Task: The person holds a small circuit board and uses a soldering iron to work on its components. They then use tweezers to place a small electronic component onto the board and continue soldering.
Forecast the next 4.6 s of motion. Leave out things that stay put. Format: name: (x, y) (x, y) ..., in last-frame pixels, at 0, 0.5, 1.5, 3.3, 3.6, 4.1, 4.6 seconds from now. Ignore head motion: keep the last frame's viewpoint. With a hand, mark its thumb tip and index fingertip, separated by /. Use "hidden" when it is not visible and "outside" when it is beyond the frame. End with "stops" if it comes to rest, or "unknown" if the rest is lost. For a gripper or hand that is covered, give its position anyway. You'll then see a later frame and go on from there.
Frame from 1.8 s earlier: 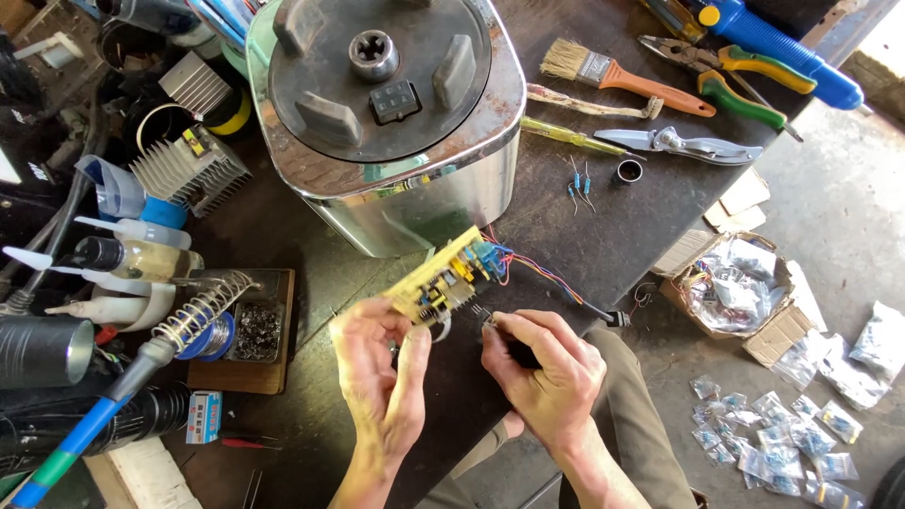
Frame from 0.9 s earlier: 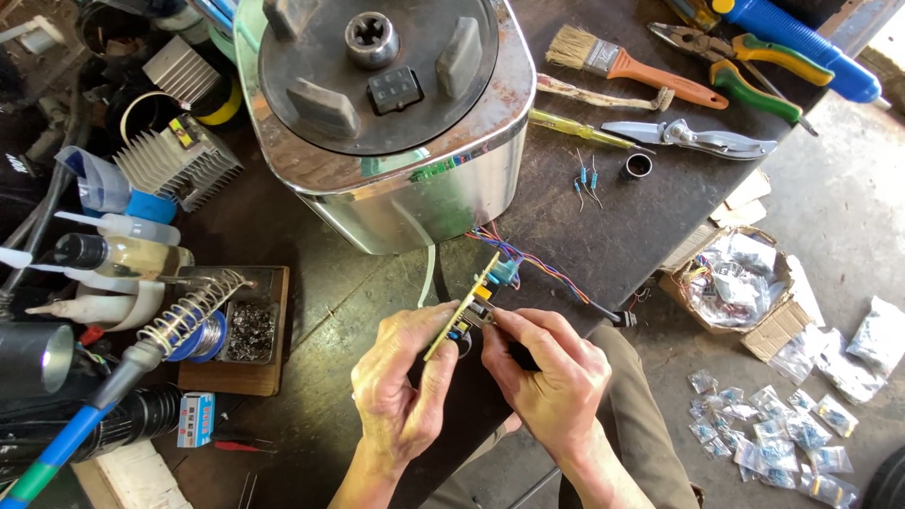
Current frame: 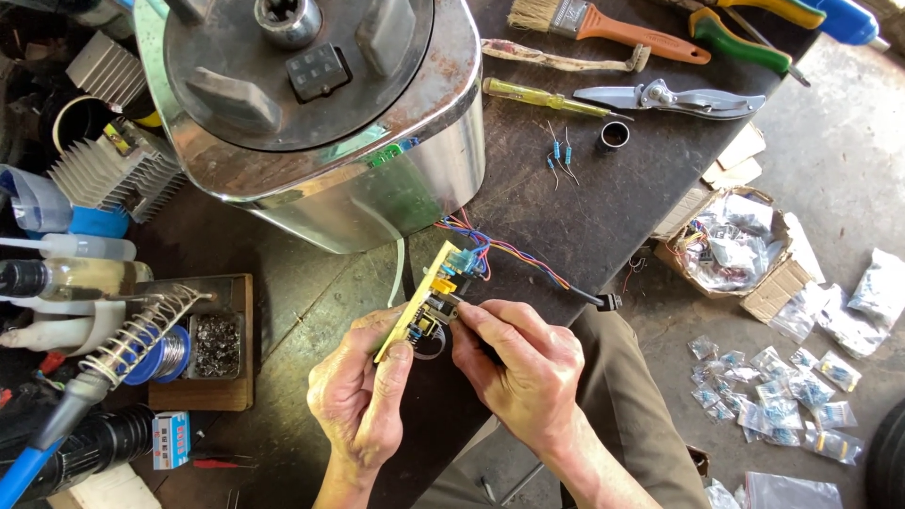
small yellow circuit board with wires: (426, 300) (429, 296) (407, 282) (413, 265) (411, 273) stops
small three-legged transistor: (445, 307) (453, 300) hidden hidden (425, 287) (425, 288) (406, 290)
metal tweezers: hidden hidden hidden hidden (529, 338) (456, 345) (461, 347)
left hand: (398, 348)/(407, 322) (400, 343)/(406, 317) (353, 296)/(378, 303) (385, 288)/(386, 266) (429, 329)/(380, 261) (432, 310)/(376, 258) (430, 309)/(373, 262)
right hand: (453, 320)/(465, 309) (454, 318)/(468, 302) (551, 298)/(558, 290) unknown

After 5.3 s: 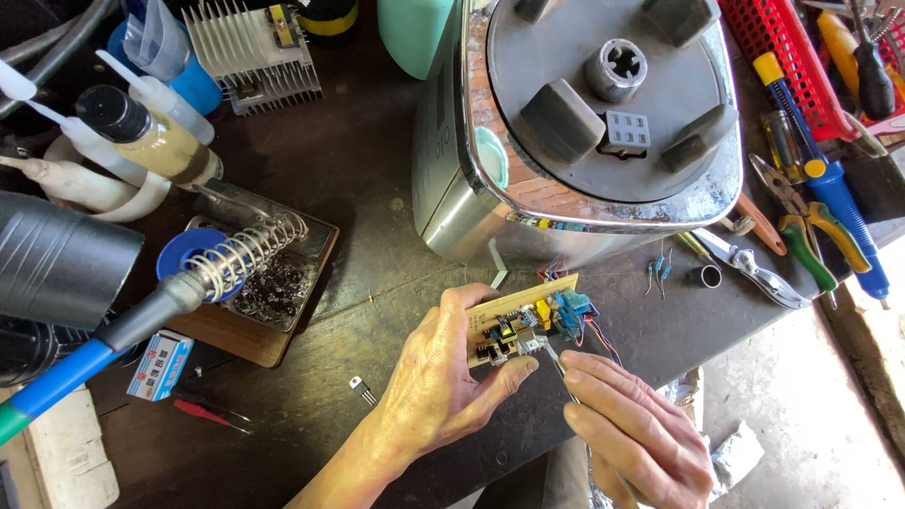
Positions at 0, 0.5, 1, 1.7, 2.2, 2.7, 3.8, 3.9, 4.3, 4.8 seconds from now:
small yellow circuit board with wires: (525, 322) (522, 311) (517, 306) (510, 313) stops
small three-legged transistor: (533, 341) (532, 338) (515, 343) (498, 338) (511, 330) (510, 371) (496, 338) stops
metal tweezers: (593, 427) (614, 391) (575, 379) (542, 370) (551, 356) (542, 409) (538, 363) stops
left hand: (528, 365)/(490, 298) (480, 314)/(500, 308) (475, 303)/(497, 304) (468, 298)/(492, 309) (466, 297)/(491, 305) (469, 301)/(490, 312) (463, 296)/(492, 305) (462, 298)/(490, 306) stops
right hand: (589, 442)/(566, 410) (621, 410)/(604, 406) (607, 425)/(584, 412) (577, 412)/(565, 396) (586, 408)/(578, 383) (550, 463)/(548, 412) (573, 407)/(565, 392) (549, 414)/(553, 402) (561, 413)/(560, 396) (568, 405)/(564, 393)

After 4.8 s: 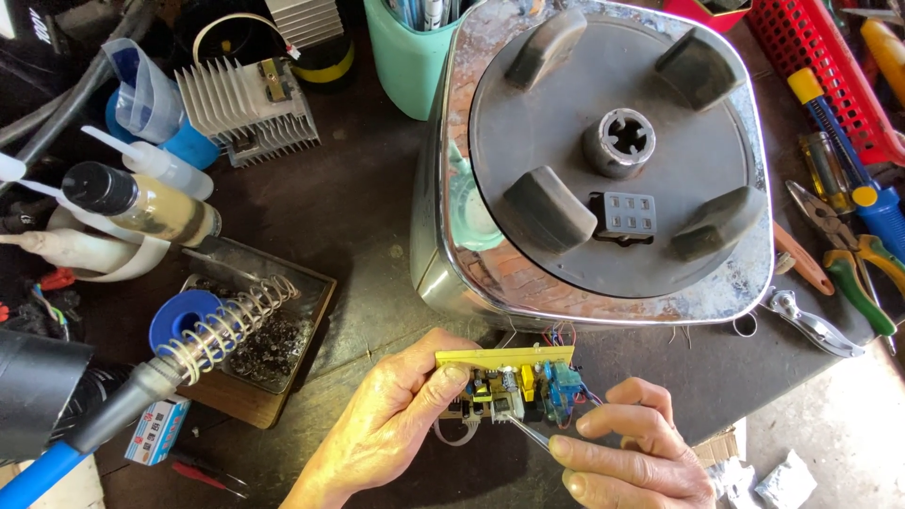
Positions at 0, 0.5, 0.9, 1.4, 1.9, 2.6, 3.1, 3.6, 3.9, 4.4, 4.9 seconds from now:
small three-legged transistor: (502, 406) (502, 406) (500, 403) (507, 401) (508, 405) (515, 415) stops
metal tweezers: (542, 443) (539, 440) (531, 437) (524, 424) (516, 426) (521, 436) stops
left hand: (462, 370)/(489, 372) (465, 377)/(488, 375) (499, 424)/(481, 371) (501, 425)/(479, 374) (501, 423)/(480, 377) (508, 433)/(486, 384) stops
right hand: (575, 487)/(571, 471) (567, 498)/(559, 474) (558, 489)/(542, 467) (546, 480)/(542, 467) (516, 473)/(511, 467) (522, 473)/(514, 479) (524, 471)/(513, 480) (521, 476)/(512, 481) (524, 487)/(517, 483) (525, 489)/(515, 485) (524, 480)/(518, 480)

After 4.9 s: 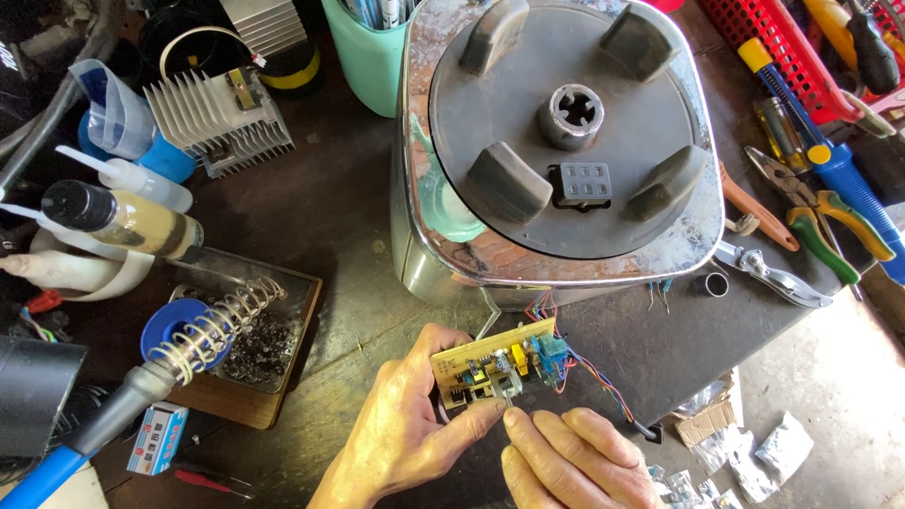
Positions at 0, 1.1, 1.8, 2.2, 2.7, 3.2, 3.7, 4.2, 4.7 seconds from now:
small yellow circuit board with wires: (498, 362) (497, 357) (495, 357) (497, 361) (498, 365) (502, 367) (490, 355) (483, 348) (490, 352)
small three-legged transistor: (505, 385) (504, 382) (502, 382) (504, 385) (504, 386) (508, 389) (496, 382) (491, 367) (499, 376)
metal tweezers: (509, 403) (508, 397) (506, 397) (508, 400) (510, 402) (517, 409) (503, 398) (562, 426) (551, 432)
left hand: (501, 402)/(472, 364) (504, 395)/(472, 364) (501, 396)/(472, 364) (502, 396)/(471, 368) (499, 401)/(474, 369) (502, 402)/(486, 368) (489, 387)/(471, 363) (485, 379)/(464, 355) (495, 380)/(474, 350)
right hand: (516, 445)/(510, 447) (523, 464)/(517, 447) (527, 467)/(515, 446) (523, 457)/(519, 448) (527, 455)/(516, 450) (524, 456)/(517, 450) (506, 435)/(502, 435) (563, 431)/(542, 400) (519, 405)/(535, 404)

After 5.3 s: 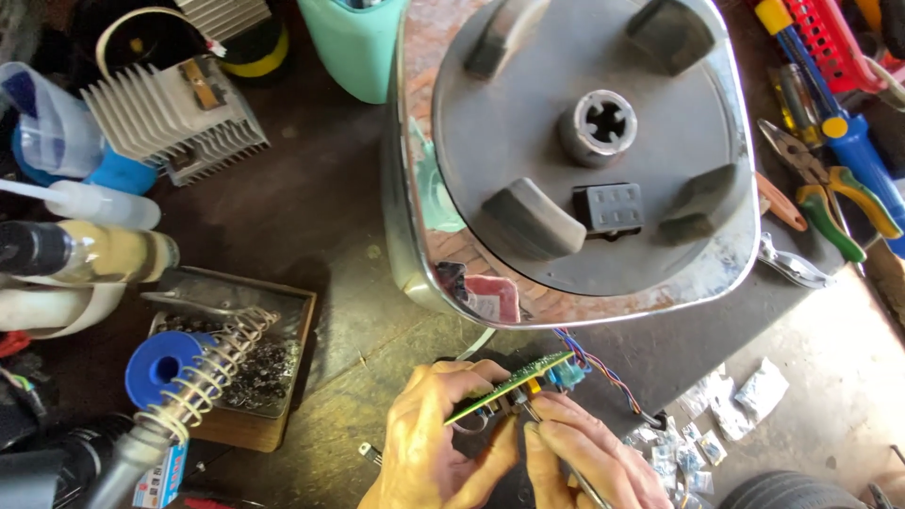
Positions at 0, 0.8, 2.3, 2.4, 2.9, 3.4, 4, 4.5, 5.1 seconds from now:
metal tweezers: (580, 476) (580, 488) (579, 486) (578, 490) (567, 489) (573, 485) (531, 418) stops
left hand: (522, 424)/(497, 384) (512, 430)/(484, 397) (510, 431)/(483, 407) (510, 433)/(483, 408) (511, 434)/(482, 403) (520, 436)/(491, 390) (530, 424)/(497, 390) stops

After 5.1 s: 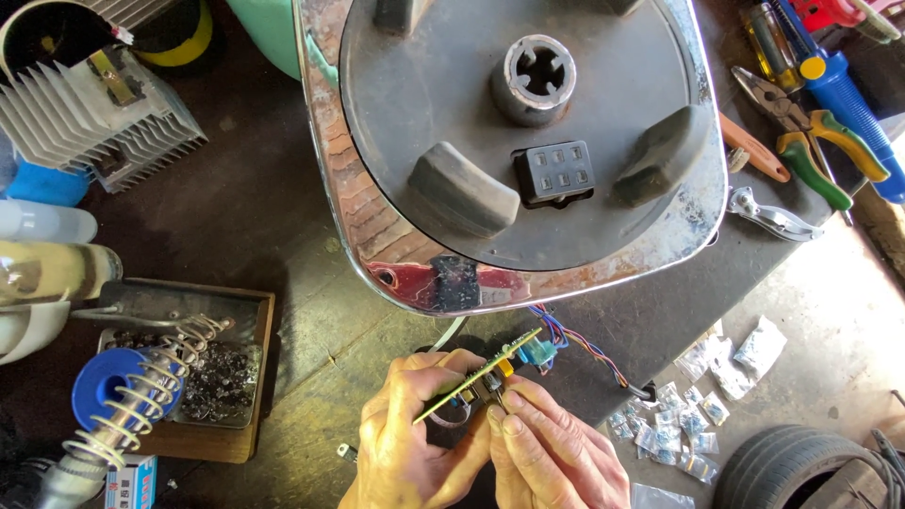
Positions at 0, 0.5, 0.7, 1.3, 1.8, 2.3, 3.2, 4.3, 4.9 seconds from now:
small yellow circuit board with wires: (482, 378) (470, 367) (470, 360) (470, 359) (479, 372) (482, 371) (481, 372) (475, 364) (475, 367)
small three-legged transistor: (492, 383) (482, 376) (479, 366) (482, 374) (490, 382) (490, 382) (490, 380) stops
metal tweezers: (502, 404) (547, 480) (606, 460) (577, 409) (580, 416) (580, 417) (577, 416) (573, 404) (573, 405)
left hand: (499, 417)/(464, 378) (492, 410)/(450, 357) (485, 400)/(441, 369) (486, 397)/(444, 371) (493, 409)/(468, 366) (495, 406)/(471, 374) (495, 406)/(467, 377) (490, 400)/(457, 358) (490, 403)/(459, 368)
right hand: (492, 417)/(507, 417) (488, 405)/(507, 411) (543, 418)/(558, 416) (505, 388)/(519, 378) (508, 394)/(512, 390) stops

